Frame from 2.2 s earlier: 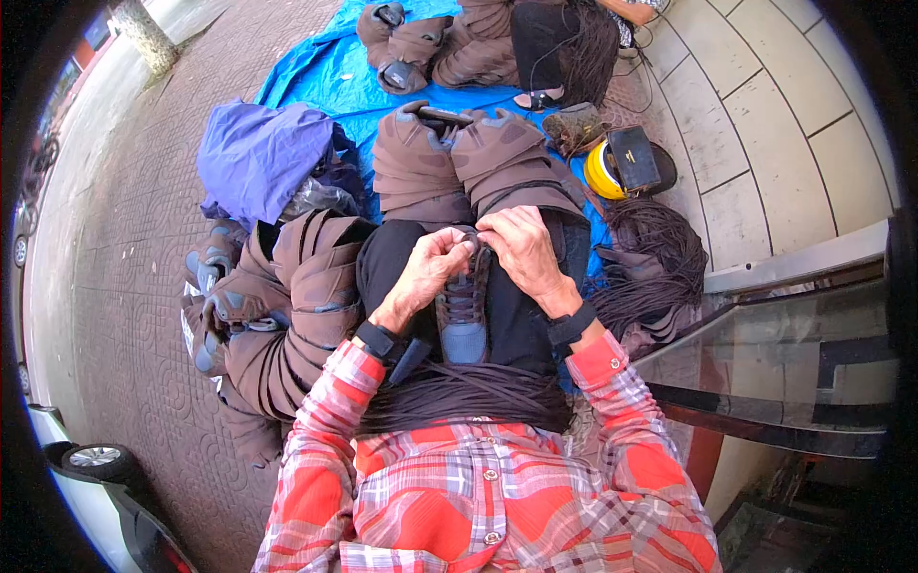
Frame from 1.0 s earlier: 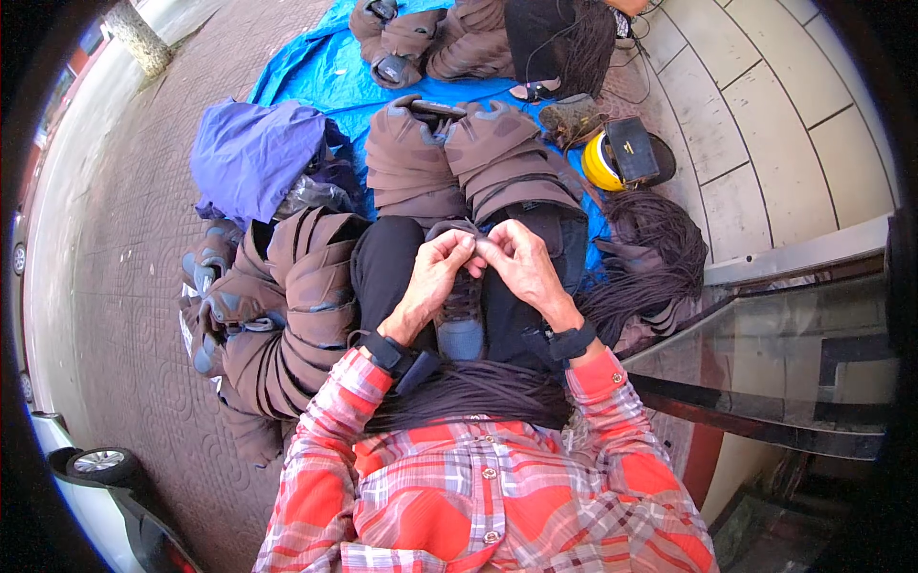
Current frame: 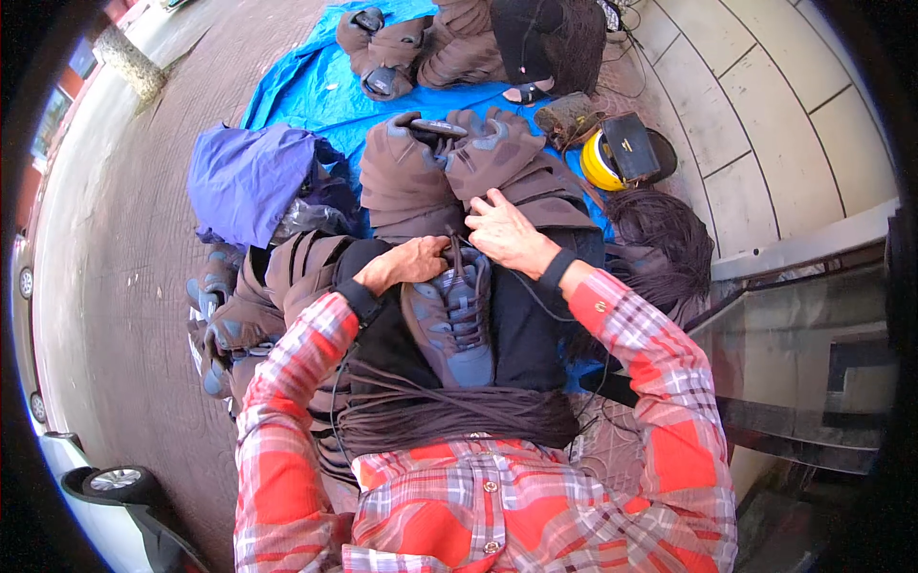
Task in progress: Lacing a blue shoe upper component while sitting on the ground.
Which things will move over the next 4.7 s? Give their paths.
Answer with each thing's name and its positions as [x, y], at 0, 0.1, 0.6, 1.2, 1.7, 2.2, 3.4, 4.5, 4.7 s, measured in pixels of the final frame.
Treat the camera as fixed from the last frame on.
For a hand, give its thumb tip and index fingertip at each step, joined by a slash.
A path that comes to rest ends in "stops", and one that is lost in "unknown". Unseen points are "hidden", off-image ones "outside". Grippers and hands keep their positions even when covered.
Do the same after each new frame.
laced brown and blue shoe upper: [450, 315] [446, 315] [473, 293] [544, 281] [537, 286] [565, 231] stops
brown shoe upper with blue tongue: hidden hidden hidden [439, 279] [451, 303] [455, 315] [472, 271] [482, 281] [496, 298]
stack of nested brown shoe uppers: [407, 179] [407, 179] [407, 179] [407, 179] [407, 179] [406, 191] [422, 178] [439, 199] [442, 217]
stack of nested brown shoe uppers: [514, 175] [514, 177] [510, 184] [511, 188] [508, 191] [497, 158] stops
left hand: [443, 266]/[444, 254] [446, 267]/[444, 253] [462, 259]/[482, 252] [553, 231]/[544, 237] [460, 288]/[451, 240] [423, 268]/[435, 266] [441, 234]/[463, 228] [395, 146]/[401, 148] [401, 160]/[426, 180]
right hand: [481, 243]/[485, 241] [469, 235]/[474, 234] [552, 255]/[550, 241] [602, 276]/[592, 257] [533, 241]/[522, 229] [459, 286]/[417, 270] [467, 201]/[456, 194] [517, 226]/[476, 200] [544, 247]/[495, 217]

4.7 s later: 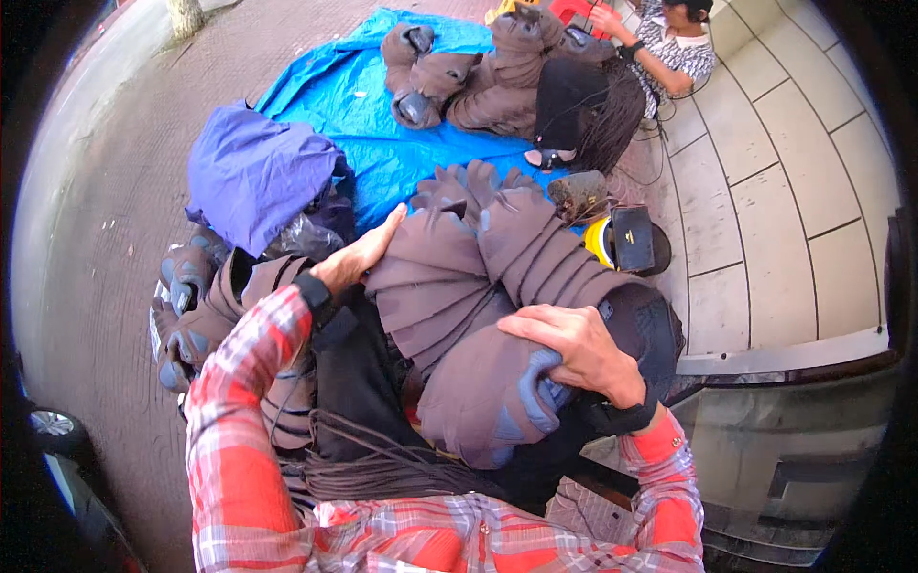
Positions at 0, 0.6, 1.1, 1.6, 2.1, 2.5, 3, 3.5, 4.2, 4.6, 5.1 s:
brown shoe upper with blue tongue: [491, 394] [447, 361] [438, 368] [435, 367] [437, 359] [445, 370] [450, 364] stops
stack of nested brown shoe uppers: [433, 284] [408, 268] [407, 257] stops
dark brown shoelace: hidden hidden hidden hidden hidden hidden [417, 455] [451, 490] [454, 445] [429, 447] [427, 452]
left hand: [401, 211]/[420, 235] [461, 367]/[416, 301] [418, 320]/[407, 302] [399, 324]/[395, 289] [403, 362]/[394, 341] [443, 325]/[440, 302] [396, 445]/[408, 438] [426, 496]/[424, 492] [48, 373]/[45, 341] [128, 405]/[121, 414] [364, 387]/[368, 371]
right hand: [543, 349]/[506, 317] [449, 293]/[448, 282] [444, 330]/[444, 304] [407, 319]/[415, 301] [478, 309]/[469, 297] [473, 340]/[465, 324] [435, 468]/[440, 460] [479, 502]/[471, 503] [590, 414]/[593, 409] [592, 404]/[592, 397] [481, 404]/[482, 396]

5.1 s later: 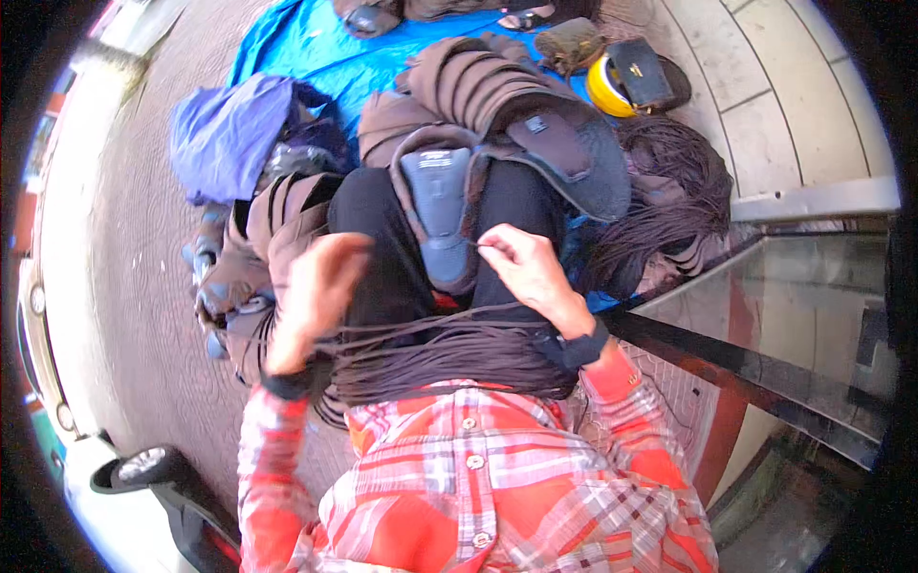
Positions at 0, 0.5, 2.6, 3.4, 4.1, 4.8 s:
dark brown shoelace: [438, 318] [436, 249] [434, 237] stops
left hand: [358, 260]/[361, 243] [421, 268]/[424, 259] [103, 396]/[102, 386] [122, 349]/[124, 351] [400, 225]/[400, 220] [410, 239]/[406, 244]
right hand: [487, 250]/[489, 242] [456, 241]/[459, 237] [642, 280]/[638, 274] [706, 253]/[703, 243] [480, 207]/[483, 203] [470, 241]/[476, 239]

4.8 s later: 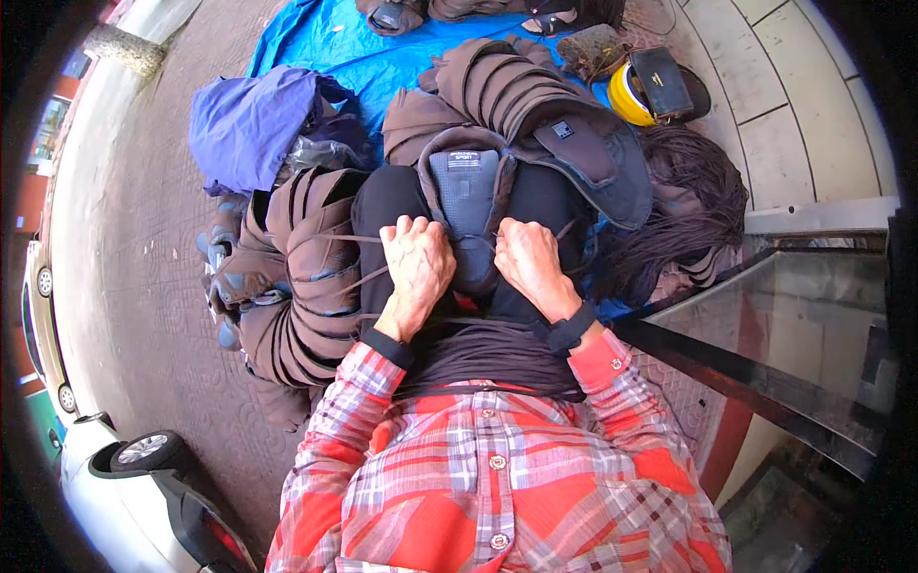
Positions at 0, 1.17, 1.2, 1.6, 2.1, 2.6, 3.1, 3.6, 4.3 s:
left hand: [442, 237]/[437, 242] [444, 240]/[444, 221] [443, 239]/[444, 214] [447, 236]/[449, 227] [447, 233]/[442, 227] [455, 224]/[451, 224] [447, 214]/[448, 205] [450, 224]/[445, 222] [446, 225]/[441, 229]
right hand: [500, 243]/[506, 242] [486, 237]/[489, 234] [485, 240]/[487, 235] [494, 228]/[499, 222] [490, 218]/[493, 211] [492, 218]/[492, 213] [486, 216]/[492, 217] [459, 164]/[458, 164] [453, 203]/[459, 196]

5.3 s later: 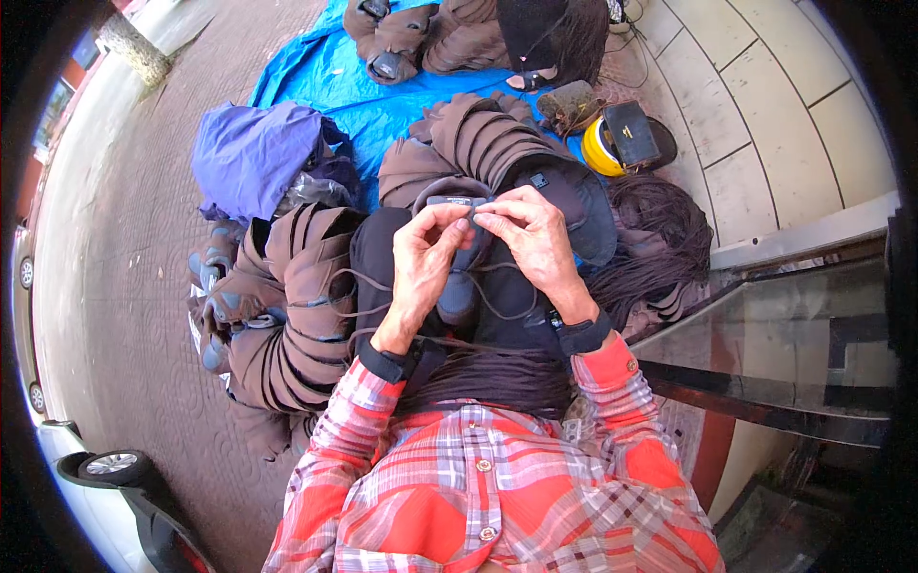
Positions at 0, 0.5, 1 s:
dark brown shoelace: [468, 268] [468, 270] [455, 252]
left hand: [464, 224]/[465, 213] [470, 231]/[449, 200] [457, 331]/[470, 306]
right hand: [486, 217]/[484, 209] [474, 228]/[476, 221] [464, 61]/[467, 93]

